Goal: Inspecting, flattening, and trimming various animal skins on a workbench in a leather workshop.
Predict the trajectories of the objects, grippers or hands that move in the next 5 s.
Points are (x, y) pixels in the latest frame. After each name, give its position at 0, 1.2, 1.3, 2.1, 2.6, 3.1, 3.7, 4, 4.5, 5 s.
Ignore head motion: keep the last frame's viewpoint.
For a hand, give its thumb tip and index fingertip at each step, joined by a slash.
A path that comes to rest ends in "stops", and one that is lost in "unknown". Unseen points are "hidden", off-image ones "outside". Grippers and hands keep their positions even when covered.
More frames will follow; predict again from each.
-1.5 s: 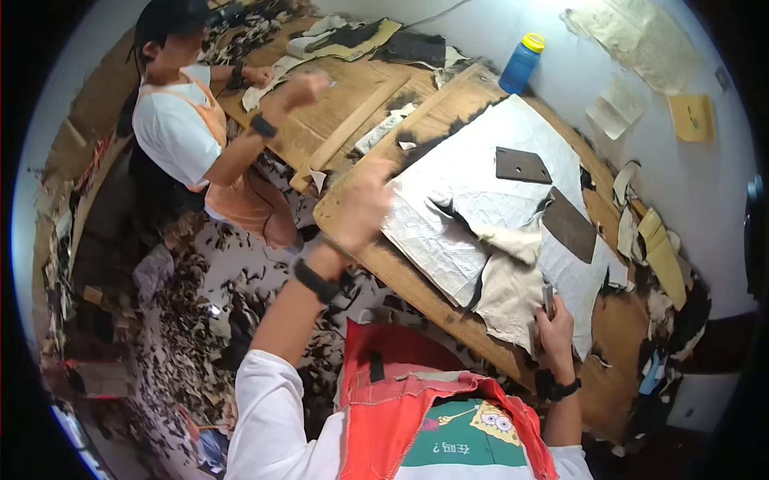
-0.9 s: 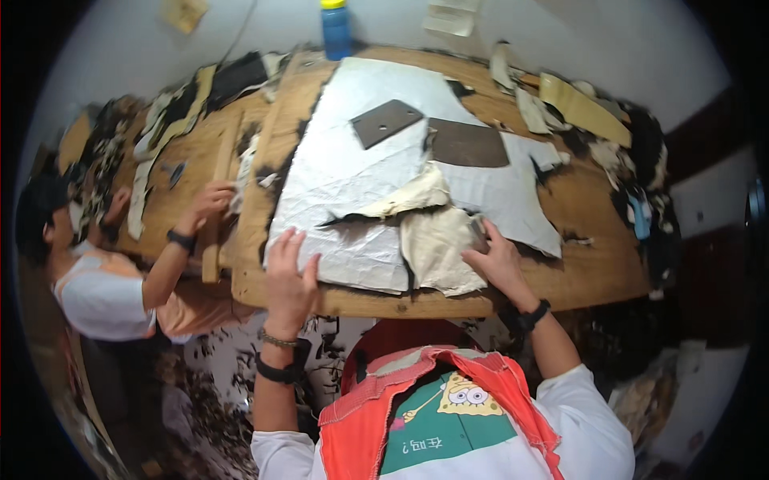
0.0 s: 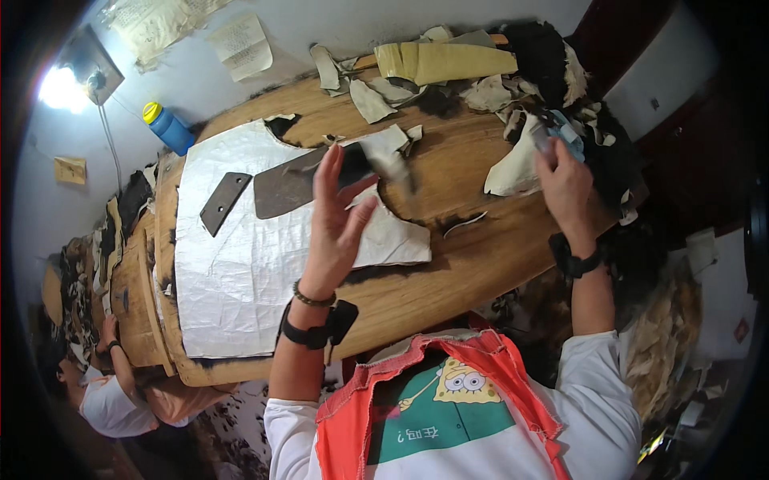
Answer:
large brown plate weight: (286, 187) (286, 187) (286, 187) (286, 187) (286, 187) (286, 187) (286, 187) (286, 187) (286, 187) (297, 198)
metal fur-cutting knife: (544, 139) (454, 108) (500, 82) (477, 188) stops
long cream and black hide offcut: (379, 162) (423, 142) (446, 97) (446, 97) hidden hidden hidden hidden hidden hidden
small curled cream hide scrap: (415, 133) (415, 133) (415, 133) (415, 133) (428, 110) hidden hidden hidden hidden hidden
left hand: (371, 196)/(346, 150) (426, 281)/(409, 249) (417, 256)/(399, 231) (401, 340)/(397, 340) (381, 344)/(376, 339) (358, 322)/(349, 314) (216, 318)/(205, 318) (196, 305)/(191, 313) (203, 314)/(192, 319) (251, 233)/(227, 210)
right hand: (540, 149)/(552, 147) (465, 118)/(464, 115) (497, 97)/(501, 90) (449, 175)/(447, 168) (432, 109)/(428, 111) (466, 135)/(465, 124) (419, 214)/(432, 209) (410, 217)/(430, 214) (409, 207)/(420, 193) (325, 226)/(298, 181)

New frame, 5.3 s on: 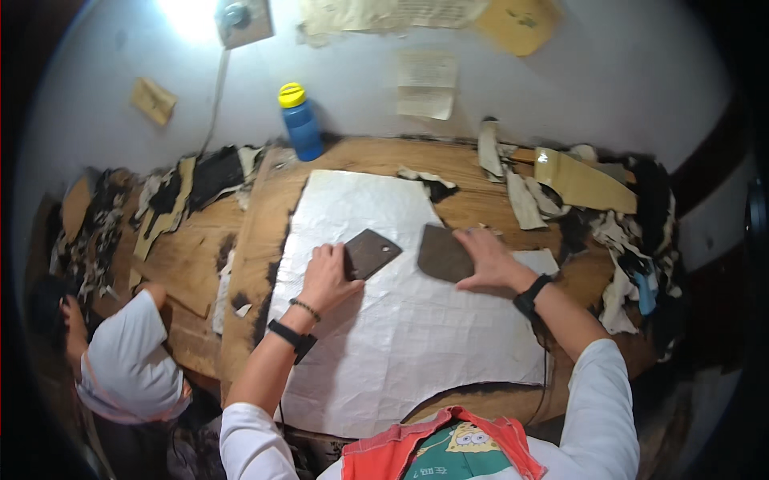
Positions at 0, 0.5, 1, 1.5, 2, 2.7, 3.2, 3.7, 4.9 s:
white vest-shaped pattern sheet: (390, 312) (390, 312) (395, 302) (408, 296) (637, 203) (619, 250) stops
dark metal weight with two holes: (370, 253) (301, 237) (266, 238) (267, 245) stops
large brown plate weight: (452, 254) (490, 214) stops
black fur vest panel with cream backing: hidden hidden hidden (296, 366) (391, 304) (397, 321) (400, 306) (408, 264) (411, 250)
left hand: (357, 281)/(338, 249) (305, 263)/(278, 247) (269, 274)/(257, 256) (263, 357)/(251, 345) (256, 375)/(253, 369) (253, 376)/(247, 364) (245, 335)/(249, 336) (306, 182)/(307, 186) (489, 288)/(493, 272)
right hand: (462, 285)/(459, 232) (519, 267)/(525, 234) (518, 314)/(526, 296) (562, 242)/(558, 248) (698, 290)/(693, 293) (544, 379)/(543, 358) (560, 336)/(555, 333) (542, 269)/(542, 265) (548, 378)/(549, 373)

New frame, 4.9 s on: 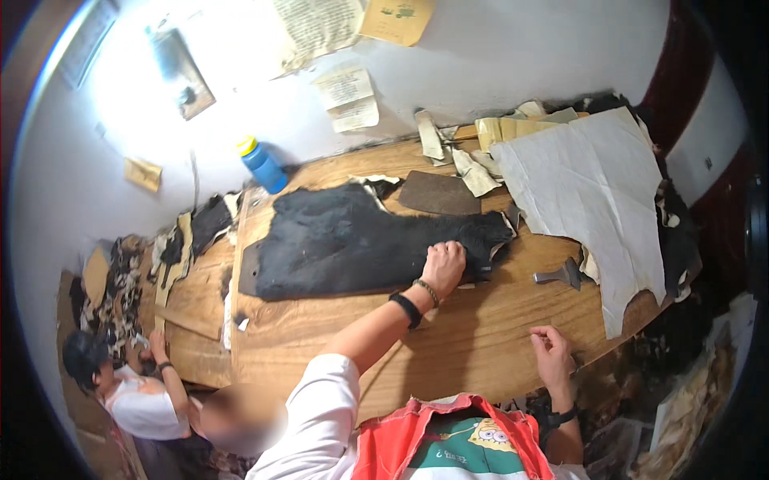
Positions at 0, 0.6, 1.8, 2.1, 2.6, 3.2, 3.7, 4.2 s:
black fur vest panel with cream backing: (367, 246) (351, 164) (393, 310) (404, 301) (397, 310) stops
bundle of black and cream pelts: hidden hidden (667, 230) (667, 230) (667, 230) (655, 234) (645, 240) (624, 246)
left hand: (453, 264)/(454, 248) (200, 109)/(216, 81) (285, 370)/(284, 360) (291, 315)/(291, 302) (304, 323)/(303, 310) (423, 322)/(417, 310) (549, 283)/(541, 275) (580, 264)/(559, 247)
right hand: (532, 338)/(533, 334) (550, 353)/(549, 349) (466, 289)/(486, 270) (458, 295)/(473, 288) (612, 273)/(613, 269) (680, 227)/(680, 228) (630, 291)/(631, 259) (654, 281)/(673, 266)

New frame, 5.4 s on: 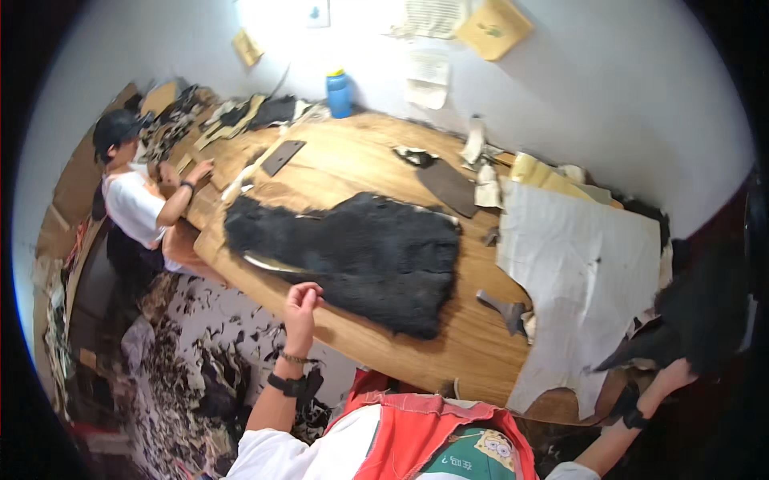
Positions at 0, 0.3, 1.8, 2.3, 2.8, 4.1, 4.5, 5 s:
white vest-shaped pattern sheet: (577, 276) (577, 276) (577, 276) (577, 276) (578, 252) (665, 248) (650, 257) (650, 257)
black fur vest panel with cream backing: (354, 258) (354, 258) (601, 335) (581, 365) stops
bundle of black and cream pelts: (691, 312) (621, 152) (458, 186) stops
left hand: (312, 289)/(315, 286) (250, 268)/(247, 263) (499, 313)/(512, 296) (377, 309)/(372, 293) (367, 324)/(360, 309) (388, 326)/(384, 312) (388, 328)/(384, 315) (394, 324)/(391, 313)
right hand: (687, 351)/(694, 350) (623, 213)/(634, 204) (678, 361)/(679, 355) (643, 325)/(646, 325) (647, 267)/(649, 260) (660, 288)/(655, 289) (599, 277)/(602, 261) (590, 270)/(594, 260)

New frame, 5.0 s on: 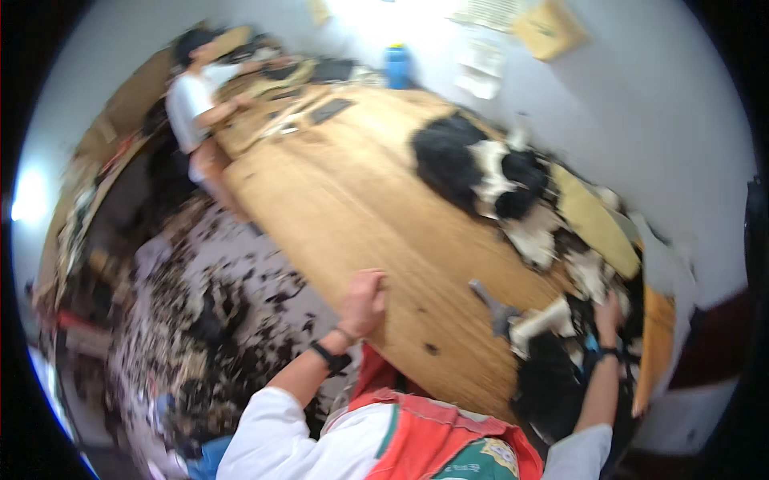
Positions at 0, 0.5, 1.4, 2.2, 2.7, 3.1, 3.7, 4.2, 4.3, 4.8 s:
metal fur-cutting knife: (494, 308) (494, 308) (494, 308) (494, 308) (494, 308) (494, 308) (515, 286) (549, 286) stops
tapered black fur scrap: hidden hidden (418, 298) (378, 312) (379, 317) (449, 309) (441, 292) (495, 278) (546, 265) (569, 264)
left hand: (383, 289)/(384, 276) (378, 290)/(375, 272) (395, 276)/(383, 269) (353, 302)/(350, 297) (362, 287)/(366, 283) (406, 304)/(407, 303) (403, 297)/(404, 293) (415, 303)/(420, 297) (410, 302)/(415, 297) (416, 304)/(420, 301)
right hand: (600, 303)/(607, 294) (517, 269)/(520, 265) (514, 352)/(524, 333) (384, 319)/(399, 287) (404, 339)/(412, 332) (509, 315)/(525, 307) (510, 296)/(510, 286) (519, 299)/(526, 290) (575, 296)/(591, 293) (602, 307)/(615, 292)

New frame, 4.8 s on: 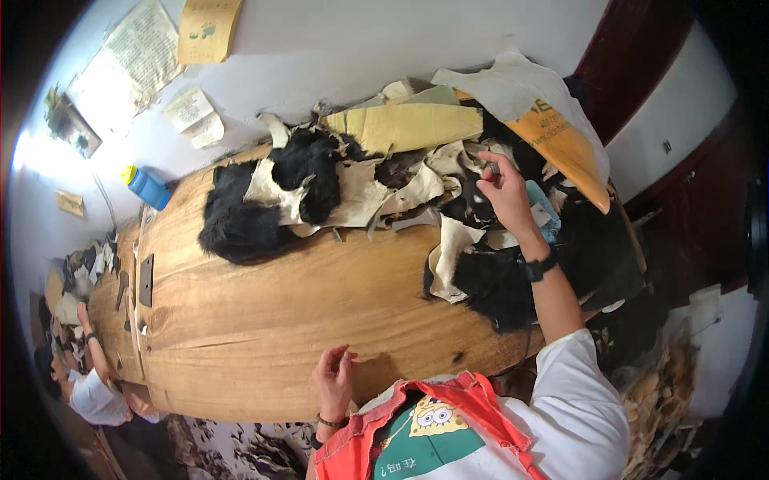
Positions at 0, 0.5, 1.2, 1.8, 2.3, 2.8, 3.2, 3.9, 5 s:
metal fur-cutting knife: (417, 220) (408, 218) (393, 215) (338, 308) (330, 313) (361, 294) (344, 313) (415, 290) (399, 208)
bundle of black and cream pelts: (286, 196) (286, 196) (286, 196) (286, 196) (286, 196) (286, 196) (286, 196) (286, 196) (270, 198)
small black and cream fur scrap: hidden (384, 366) (354, 343) (336, 339) (345, 350) (343, 333) (353, 339) hidden hidden
left hand: (345, 354)/(345, 348) (317, 350)/(315, 341) (352, 366)/(349, 358) (328, 341)/(310, 332) (329, 338)/(327, 340) (322, 341)/(317, 342) (343, 334)/(338, 332) (374, 351)/(368, 322) (234, 266)/(220, 243)
right hand: (479, 187)/(478, 163) (421, 222)/(413, 209) (381, 215)/(371, 210) (333, 327)/(325, 323) (329, 325)/(323, 320) (349, 301)/(343, 302) (338, 325)/(332, 319) (410, 287)/(397, 294) (413, 226)/(406, 205)

